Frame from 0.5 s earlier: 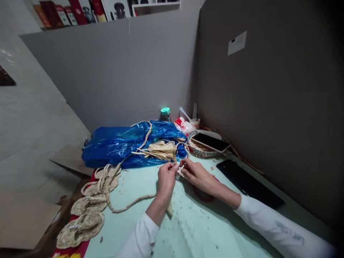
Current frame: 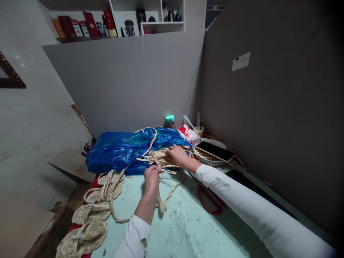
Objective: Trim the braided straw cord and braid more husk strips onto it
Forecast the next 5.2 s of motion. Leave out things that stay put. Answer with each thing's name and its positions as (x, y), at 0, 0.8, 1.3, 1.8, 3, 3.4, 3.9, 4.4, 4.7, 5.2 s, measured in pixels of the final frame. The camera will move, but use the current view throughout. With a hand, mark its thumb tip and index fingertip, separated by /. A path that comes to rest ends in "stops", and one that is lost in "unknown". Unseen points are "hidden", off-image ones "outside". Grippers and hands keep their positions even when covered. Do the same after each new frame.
braided straw cord: (179, 167) (171, 163) (182, 164) (183, 164) (185, 164) (183, 164) (181, 163) (184, 163) (184, 164) (194, 165)
pale corn husk strip: (168, 154) (186, 163) (193, 181) (192, 186) (196, 192) (202, 183) (204, 193) (202, 204) (205, 208) (207, 228)
right hand: (168, 157)/(168, 157) (187, 163)/(187, 162) (188, 173)/(192, 172) (188, 174)/(188, 175) (189, 170)/(188, 172) (194, 163)/(195, 168) (191, 175)/(192, 180) (193, 182)/(199, 188) (191, 185)/(200, 193) (193, 162)/(196, 172)

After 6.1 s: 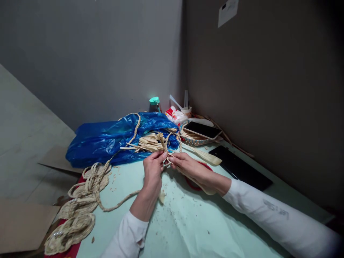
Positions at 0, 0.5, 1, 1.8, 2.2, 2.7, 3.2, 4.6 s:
braided straw cord: (165, 147) (166, 150) (165, 151) (168, 147) (169, 146) (174, 143) (171, 143) (167, 150)
pale corn husk strip: (189, 177) hidden hidden (197, 183) (196, 188) (198, 187) (195, 183) hidden
left hand: (171, 153)/(167, 153) (168, 155)/(167, 160) (168, 156)/(166, 160) (171, 156)/(166, 153) (168, 156)/(171, 155) (172, 160)/(175, 159) (173, 152)/(172, 151) (171, 159)/(170, 162)
right hand: (168, 157)/(172, 167) (179, 165)/(175, 167) (171, 169)/(169, 172) (168, 156)/(174, 165) (171, 153)/(177, 165) (175, 150)/(175, 159) (174, 152)/(177, 158) (170, 168)/(169, 170)

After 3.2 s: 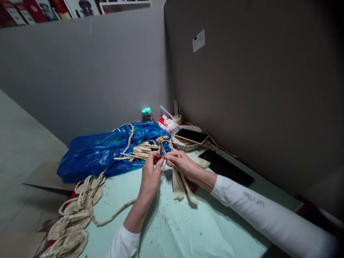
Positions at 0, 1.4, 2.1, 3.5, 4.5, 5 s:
braided straw cord: (162, 150) (159, 156) (171, 155) (166, 150) (161, 155) (170, 154)
pale corn husk strip: (185, 186) hidden (179, 192) (186, 181) (152, 204) (152, 203)
left hand: (165, 158)/(164, 157) (163, 165)/(162, 168) (174, 166)/(175, 164) (167, 167)/(170, 168) (166, 165)/(165, 170) (173, 167)/(172, 176)
right hand: (166, 158)/(168, 163) (163, 174)/(162, 175) (167, 150)/(171, 159) (165, 159)/(165, 164) (166, 166)/(164, 162) (168, 156)/(172, 162)

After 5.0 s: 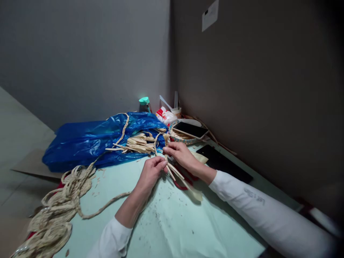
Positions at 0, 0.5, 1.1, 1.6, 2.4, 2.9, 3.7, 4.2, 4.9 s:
braided straw cord: (166, 147) (153, 149) (152, 150) (150, 148) (150, 150) (145, 151) (157, 150) stops
pale corn husk strip: (142, 198) (142, 198) (141, 197) (141, 196) (144, 195) (145, 194) (148, 199) stops
pale corn husk strip: (199, 157) (176, 140) (184, 156) (182, 176) (177, 184) (174, 174) (168, 174) (169, 175) (167, 179)
left hand: (167, 161)/(166, 170) (159, 155)/(156, 158) (157, 154)/(155, 158) (156, 153)/(156, 156) (157, 156)/(153, 157) (153, 157)/(149, 158) (164, 159)/(161, 161) (164, 160)/(160, 163) (163, 161)/(158, 166)
right hand: (163, 149)/(167, 156) (177, 139)/(177, 139) (170, 146)/(172, 153) (161, 161)/(166, 166) (163, 175)/(168, 177) (168, 171)/(174, 172) (163, 162)/(170, 163) (164, 160)/(167, 163) (163, 162)/(166, 167)

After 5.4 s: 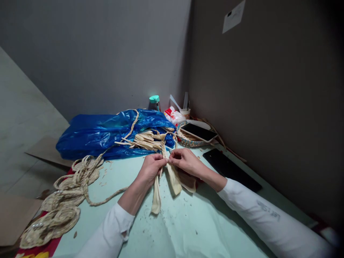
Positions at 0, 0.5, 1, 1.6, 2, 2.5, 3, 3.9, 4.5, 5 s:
braided straw cord: (163, 149) (161, 148) (162, 148) (165, 146) (160, 144) (162, 145) (162, 146) (165, 147) (175, 146) (173, 145)
pale corn husk strip: (156, 196) (155, 195) (155, 196) (155, 195) (152, 190) (154, 191) (153, 194) (156, 197) (158, 199) (153, 198)
pale corn husk strip: (174, 178) (175, 168) (173, 177) (184, 173) (182, 187) (184, 191) (182, 191) (185, 199) (186, 200) (196, 187)
left hand: (172, 160)/(167, 162) (169, 159)/(165, 161) (171, 159)/(166, 161) (172, 155)/(170, 158) (165, 153)/(166, 150) (168, 153)/(168, 152) (169, 155)/(168, 155) (171, 159)/(170, 157) (175, 155)/(173, 154) (168, 156)/(167, 155)
right hand: (169, 161)/(172, 164) (174, 146)/(177, 147) (181, 142)/(180, 143) (175, 148)/(177, 153) (173, 160)/(175, 165) (173, 164)/(176, 169) (170, 155)/(170, 163) (167, 152)/(169, 154) (174, 142)/(176, 150) (165, 156)/(169, 165)

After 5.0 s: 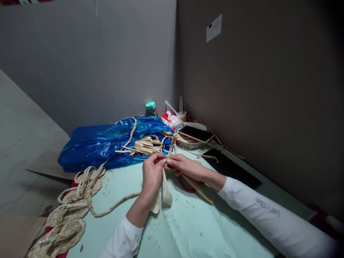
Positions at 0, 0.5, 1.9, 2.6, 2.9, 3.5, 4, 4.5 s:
braided straw cord: (171, 149) (172, 148) (169, 147) (167, 149) (164, 148) (162, 149) (179, 151) (167, 147)
pale corn husk strip: (197, 188) (199, 189) (194, 186) (187, 184) (191, 194) (185, 197) (183, 199) (188, 183)
left hand: (167, 160)/(167, 159) (166, 159)/(169, 157) (172, 156)/(172, 159) (168, 161)/(168, 167) (165, 161)/(167, 165) (167, 160)/(165, 162) (182, 163)/(182, 162) (170, 157)/(168, 157)
right hand: (164, 160)/(169, 168) (165, 157)/(173, 164) (170, 157)/(173, 154) (173, 161)/(173, 165) (172, 167)/(170, 169) (164, 171)/(166, 174) (174, 147)/(178, 157) (164, 160)/(166, 165)

